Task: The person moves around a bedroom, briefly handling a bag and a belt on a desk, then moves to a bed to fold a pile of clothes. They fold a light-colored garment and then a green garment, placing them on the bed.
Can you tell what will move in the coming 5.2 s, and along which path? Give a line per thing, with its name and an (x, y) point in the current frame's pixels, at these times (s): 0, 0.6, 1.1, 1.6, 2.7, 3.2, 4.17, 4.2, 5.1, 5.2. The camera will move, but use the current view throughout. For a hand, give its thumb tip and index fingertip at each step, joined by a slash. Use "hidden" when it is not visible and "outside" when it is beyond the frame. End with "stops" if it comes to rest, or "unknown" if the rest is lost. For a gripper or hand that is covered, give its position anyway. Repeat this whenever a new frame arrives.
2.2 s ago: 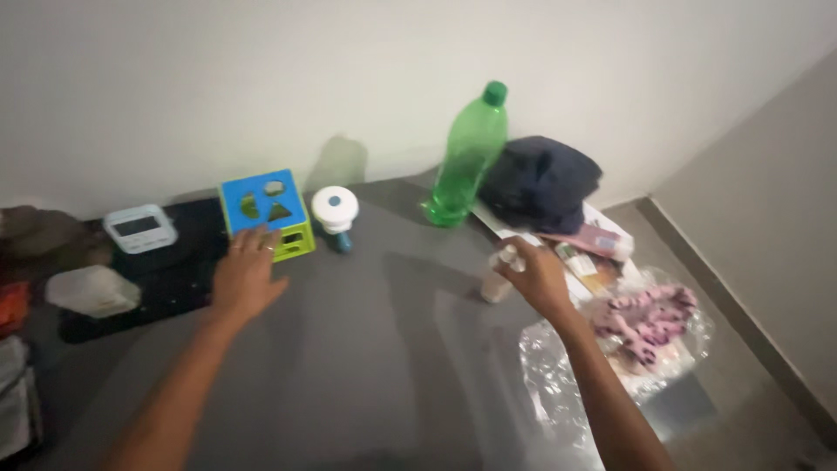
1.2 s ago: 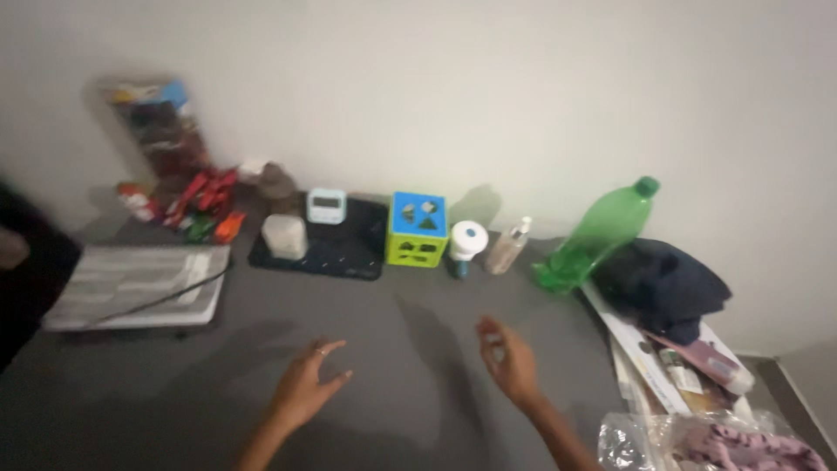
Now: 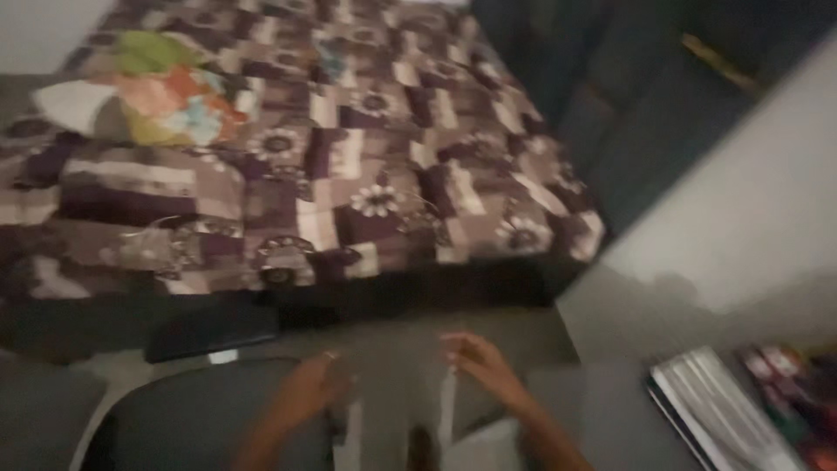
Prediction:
left hand: (349, 380)/(337, 353) (213, 276)/(203, 264) (170, 272)/(160, 276) (82, 273)/(68, 286) (67, 168)/(43, 154) (80, 160)/(50, 133) outside outside outside outside
right hand: (455, 355)/(448, 339) (306, 210)/(301, 210) (202, 156)/(198, 161) (127, 141)/(125, 147) (128, 123)/(129, 128) (145, 147)/(146, 151) outside outside outside outside

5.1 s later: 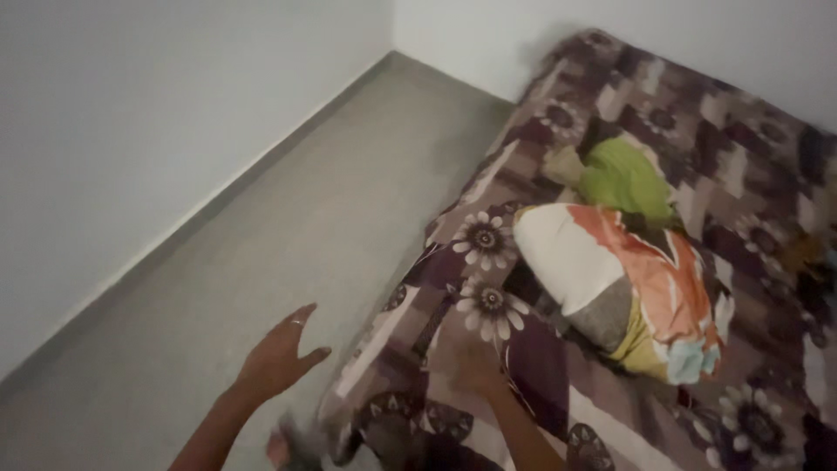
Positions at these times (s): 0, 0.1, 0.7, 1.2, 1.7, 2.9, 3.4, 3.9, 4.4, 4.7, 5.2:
beige knit garment: (562, 165) (562, 165) (562, 165) (562, 165) (562, 165) (562, 165) (511, 176) (517, 168) (524, 146) (531, 137) (536, 157)
left hand: (326, 349)/(308, 304) (319, 340)/(306, 295) (328, 270)/(332, 239) (372, 231)/(380, 206) (401, 207)/(413, 191) (474, 183)/(480, 180) (494, 207)/(508, 203) (506, 198)/(504, 199) (519, 151)/(520, 156) (550, 121)/(554, 127) (567, 147)/(573, 160)
right hand: (442, 357)/(450, 337) (449, 353)/(459, 336) (466, 343)/(482, 339) (475, 319)/(486, 321) (441, 299)/(452, 301) (504, 240)/(513, 239) (495, 250)/(502, 252) (498, 240)/(508, 249) (492, 198)/(517, 210) (524, 200)/(535, 209) (553, 229)/(563, 233)

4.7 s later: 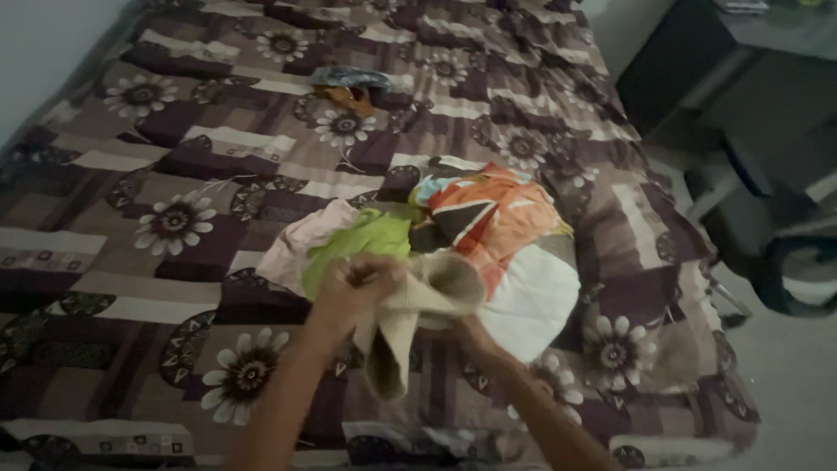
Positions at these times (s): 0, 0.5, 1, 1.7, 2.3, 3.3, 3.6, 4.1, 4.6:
beige knit garment: (412, 307) (459, 298) (500, 277) (489, 258) (510, 173) (497, 293) (503, 277) (507, 268) (388, 219)
left hand: (398, 274)/(400, 267) (428, 248)/(435, 240) (416, 258)/(427, 247) (422, 226)/(435, 213) (423, 101)/(419, 66) (417, 288)/(410, 282) (449, 269)/(443, 220) (424, 327)/(415, 282) (379, 270)/(368, 228)
right hand: (441, 309)/(435, 290) (523, 277)/(518, 265) (565, 308)/(538, 275) (576, 274)/(580, 251) (676, 159)/(675, 135) (594, 343)/(580, 338) (542, 300)/(567, 282) (526, 340)/(521, 348) (425, 239)/(417, 235)

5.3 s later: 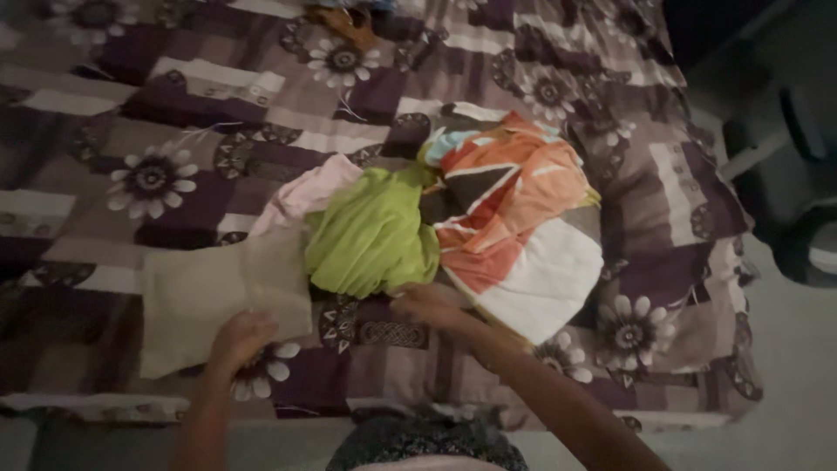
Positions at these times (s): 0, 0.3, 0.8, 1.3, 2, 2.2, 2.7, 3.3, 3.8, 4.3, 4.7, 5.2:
beige knit garment: (222, 298) (237, 286) stops
green garment: (371, 233) (381, 238) (404, 270) (489, 279) (512, 301) (518, 326) (494, 340) (456, 310) (397, 293) (395, 289) (590, 19) (520, 230)
left hand: (275, 328)/(268, 318) (348, 271)/(310, 248) (439, 321)/(436, 310) (403, 313)/(404, 292) (545, 371)/(594, 265) (532, 363)/(608, 274) (446, 217)/(482, 210) (343, 253)/(369, 231) (284, 171)/(281, 158) (239, 172)/(224, 166) outside (369, 283)/(372, 270)
right hand: (399, 308)/(389, 296) (417, 305)/(410, 298) (428, 316)/(421, 299) (628, 302)/(611, 298) (592, 350)/(604, 326) (551, 365)/(556, 322) (503, 419)/(496, 373) (571, 331)/(573, 306) (525, 325)/(535, 309) (549, 325)/(553, 303) outside (698, 359)/(677, 347)

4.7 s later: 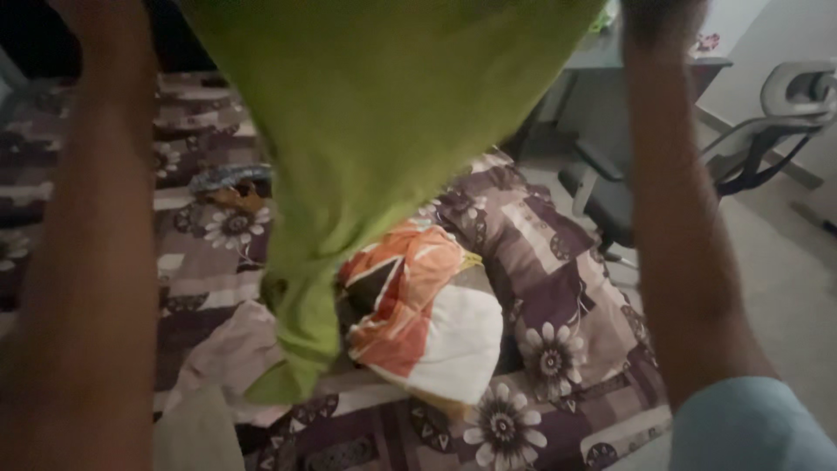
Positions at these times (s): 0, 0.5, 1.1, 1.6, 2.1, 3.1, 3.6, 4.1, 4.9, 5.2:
green garment: (373, 118) (429, 273) (409, 300) (405, 303) (401, 314) (376, 337) (395, 301) (381, 288) stops
left hand: (143, 61)/(139, 72) (348, 392)/(344, 379) (383, 407)/(367, 402) (377, 401)/(360, 388) (277, 379)/(258, 355) (163, 366)/(162, 354) (400, 381)/(401, 375) (404, 376)/(399, 363) (365, 329)/(371, 337) (305, 317)/(312, 324)
right hand: (625, 22)/(624, 15) (626, 276)/(610, 277) (551, 351)/(533, 352) (450, 414)/(443, 394) (589, 380)/(601, 377) (631, 307)/(634, 289) (418, 385)/(408, 369) (421, 354)/(396, 340) (414, 387)/(402, 368) (425, 387)/(394, 384)

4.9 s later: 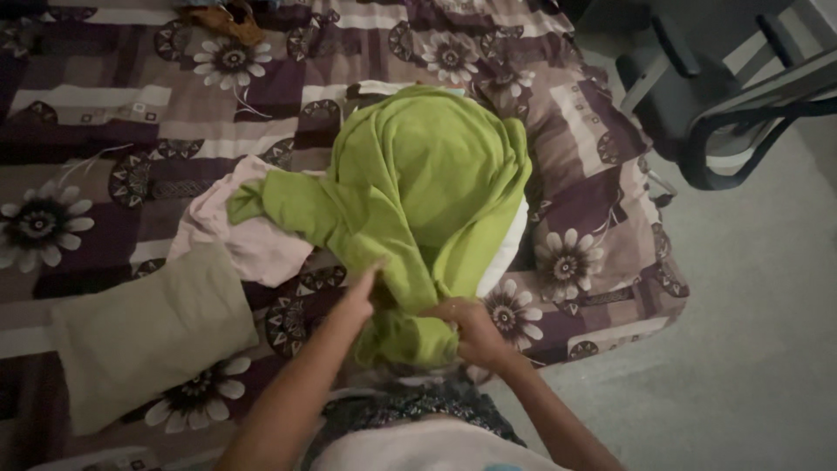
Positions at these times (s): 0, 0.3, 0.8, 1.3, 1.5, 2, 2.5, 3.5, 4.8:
green garment: (416, 216) (417, 220) (418, 239) (422, 248) (426, 243) (427, 235) (429, 234) (412, 246) (414, 263)
left hand: (380, 253)/(381, 261) (319, 226)/(323, 233) (313, 235)/(296, 227) (435, 291)/(426, 265) (443, 296)/(433, 264) (436, 293)/(425, 270) (415, 291)/(410, 274) (363, 309)/(363, 290) (232, 264)/(230, 253)
right hand: (430, 338)/(421, 315) (441, 340)/(409, 329) (451, 325)/(424, 301) (462, 298)/(451, 279) (447, 289)/(449, 264) (458, 296)/(438, 258) (461, 298)/(460, 282) (471, 247)/(462, 226) (586, 266)/(589, 260)

